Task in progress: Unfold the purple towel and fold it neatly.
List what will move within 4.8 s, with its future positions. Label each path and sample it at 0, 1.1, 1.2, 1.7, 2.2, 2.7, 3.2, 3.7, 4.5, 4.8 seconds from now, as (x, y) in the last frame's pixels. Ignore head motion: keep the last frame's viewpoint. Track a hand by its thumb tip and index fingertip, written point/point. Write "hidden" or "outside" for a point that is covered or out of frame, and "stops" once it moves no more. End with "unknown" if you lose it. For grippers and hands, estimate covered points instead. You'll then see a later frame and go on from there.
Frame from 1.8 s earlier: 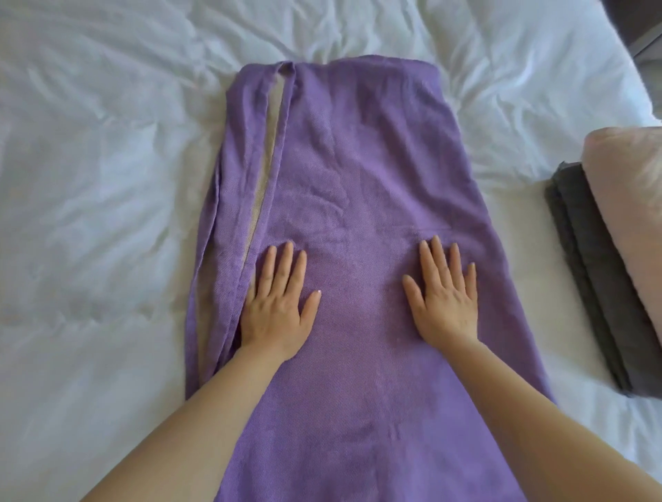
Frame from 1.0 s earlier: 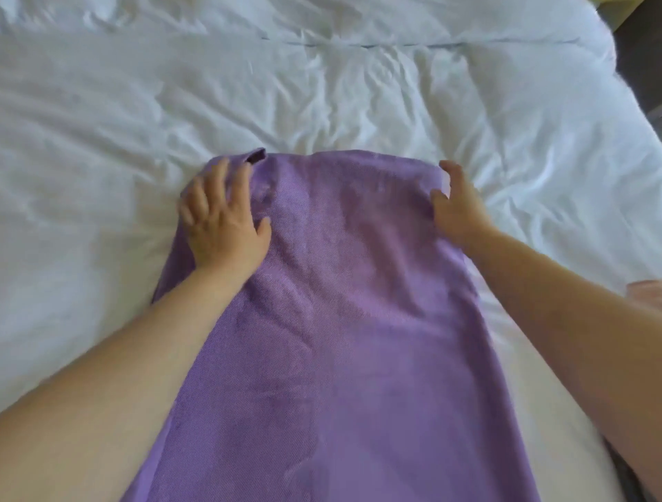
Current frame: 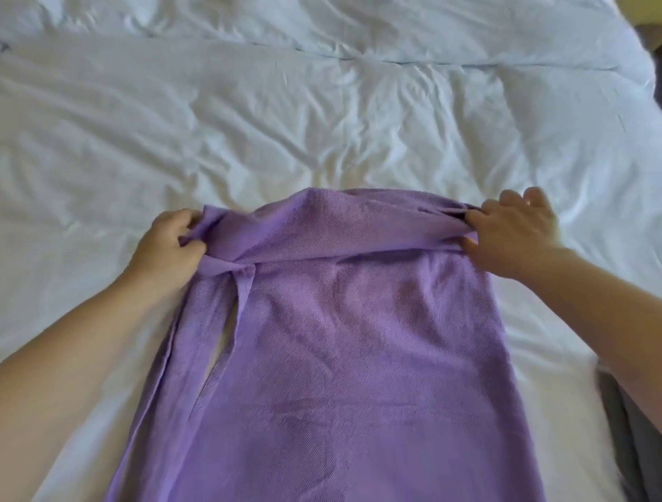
purple towel: (331, 367) (350, 368) (352, 364) (354, 359) (350, 354) (342, 353) (341, 346) (333, 318) stops
left hand: (197, 242)/(209, 232) (252, 215)/(254, 205) (257, 199)/(261, 190) (248, 174)/(249, 156) (219, 179)/(215, 191) (235, 208)/(221, 213) (227, 171)/(222, 170) (179, 130)/(178, 120) (188, 156)/(179, 158) (187, 171)/(176, 168)
right hand: (457, 238)/(471, 227) (260, 172)/(260, 173) (259, 178)/(262, 172) (259, 112)/(238, 124) (404, 191)/(375, 189) (463, 219)/(458, 214) (462, 230)/(451, 227) (479, 163)/(493, 167) (469, 186)/(489, 168) (469, 179)/(472, 176)

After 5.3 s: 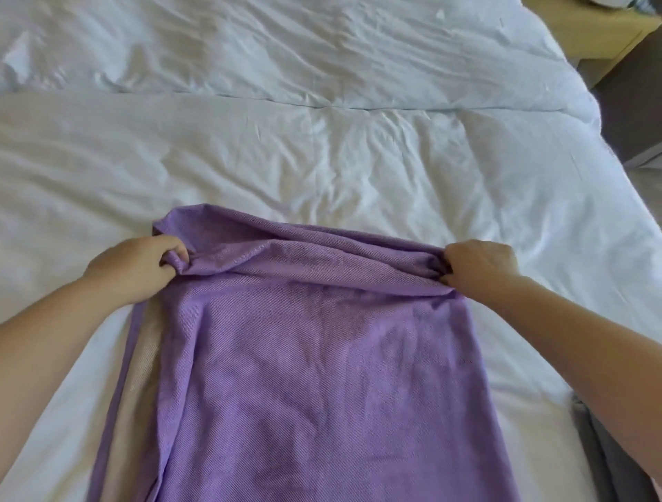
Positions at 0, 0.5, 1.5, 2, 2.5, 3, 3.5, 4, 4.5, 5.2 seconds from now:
purple towel: (310, 378) (314, 370) (311, 334) (313, 326) (314, 350) (326, 398) (302, 418) (310, 399) (297, 403) (304, 380)
left hand: (170, 267)/(186, 261) (166, 233)/(162, 231) (172, 187)/(167, 181) (166, 189)/(154, 177) (207, 253)/(194, 228) (188, 352)/(159, 345) (161, 366)/(130, 350) (173, 366)/(142, 349) (158, 361)/(157, 339) (177, 323)/(180, 307)
right hand: (446, 265)/(454, 266) (454, 226)/(459, 228) (453, 188)/(462, 188) (447, 186)/(446, 171) (417, 252)/(439, 229) (310, 354)/(319, 317) (177, 307)/(199, 307) (221, 310)/(223, 297) (153, 302)/(180, 307) (211, 272)/(226, 259)

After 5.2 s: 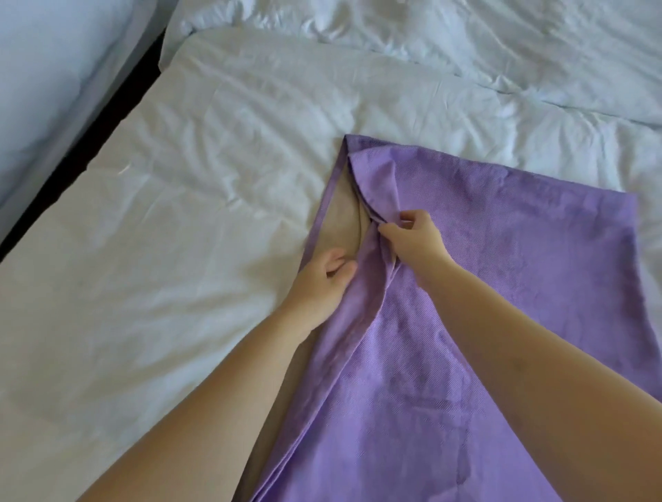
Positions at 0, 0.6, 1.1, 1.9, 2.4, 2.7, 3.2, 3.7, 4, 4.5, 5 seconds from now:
purple towel: (460, 357) (462, 338) (469, 338) (451, 376) (448, 413) (455, 397) (456, 417) (466, 436) (463, 432) (446, 432) (450, 365)
left hand: (352, 261)/(349, 249) (382, 214)/(373, 204) (355, 152)/(342, 123) (313, 338)/(302, 349) (292, 498)/outside outside outside outside outside outside/(279, 456) (312, 328)/(313, 296)
right hand: (383, 225)/(393, 218) (436, 172)/(431, 189) (481, 199)/(501, 170) (309, 319)/(322, 328) (284, 412)/(319, 422) (249, 477)/(232, 460) (278, 495)/(268, 484) outside outside/(317, 492) (384, 369)/(402, 352) (414, 229)/(422, 235)

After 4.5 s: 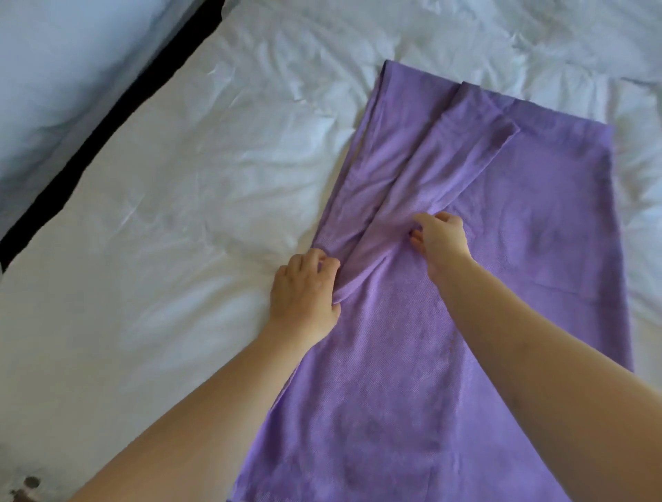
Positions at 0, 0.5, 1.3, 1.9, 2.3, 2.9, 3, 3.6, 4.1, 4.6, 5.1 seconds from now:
purple towel: (450, 305) (455, 281) (461, 266) (437, 269) (426, 269) (419, 265) stops
left hand: (333, 295)/(334, 263) (359, 189)/(361, 168) (384, 113)/(375, 115) (407, 62)/(392, 72) (410, 59)/(404, 68) (410, 66)/(410, 65) (403, 62)/(401, 56) (477, 104)/(482, 85) (463, 164)/(459, 140) (453, 272)/(453, 240) (421, 375)/(423, 332)
right hand: (413, 218)/(426, 213) (440, 129)/(446, 137) (440, 83)/(437, 76) (559, 130)/(565, 114) (602, 141)/(589, 131) (617, 125)/(619, 129) (619, 124)/(622, 126) (553, 102)/(559, 87) (537, 180)/(545, 170) (495, 280)/(506, 254) (495, 397)/(520, 362)

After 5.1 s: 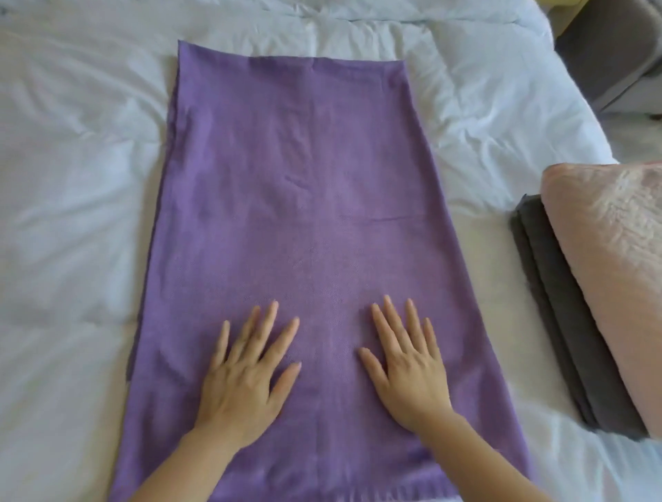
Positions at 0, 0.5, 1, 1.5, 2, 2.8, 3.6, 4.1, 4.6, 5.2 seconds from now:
purple towel: (310, 264) (310, 264) (317, 221) (322, 231) (307, 209) (308, 180) (307, 174) (304, 148) stops
left hand: (291, 361)/(287, 318) (232, 499)/(217, 434) outside/(179, 469) outside/(174, 487) outside/(25, 466) (100, 55)/(92, 36) (187, 47)/(179, 38) (274, 103)/(267, 79) (272, 170)/(265, 156) (169, 187)/(162, 207)
right hand: (366, 346)/(380, 304) (442, 458)/(446, 401) (476, 459)/(453, 422) (479, 462)/(456, 429) (571, 430)/(559, 412) (482, 87)/(483, 85) (403, 62)/(405, 55) (340, 98)/(349, 79) (338, 164)/(349, 142) (423, 194)/(435, 186)

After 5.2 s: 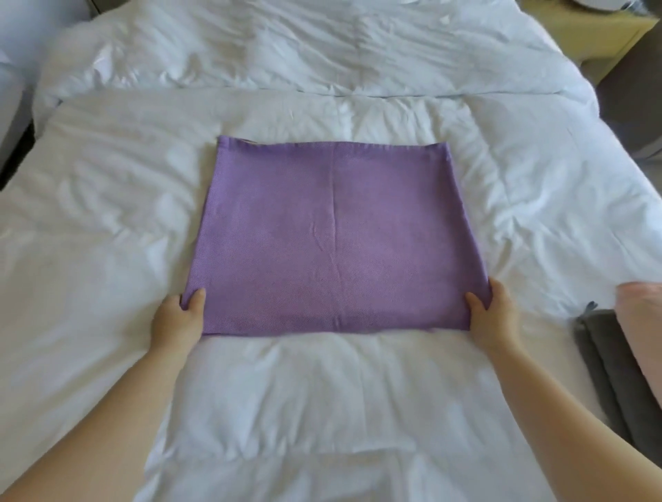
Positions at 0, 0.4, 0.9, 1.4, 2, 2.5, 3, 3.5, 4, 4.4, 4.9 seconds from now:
purple towel: (336, 240) (336, 296) (353, 443) outside (476, 486) (481, 486) (472, 471) (450, 456) (452, 441) stops
left hand: (199, 290)/(190, 306) (176, 363)/(165, 376) outside outside outside outside outside/(400, 495) (407, 361)/(407, 335) (397, 294)/(372, 268) (438, 345)/(432, 309) (434, 434)/(421, 379)
right hand: (469, 294)/(482, 283) (490, 380)/(500, 359) outside outside outside outside outside (461, 371)/(480, 334) (499, 303)/(494, 310) (505, 313)/(520, 279) (474, 417)/(483, 366)

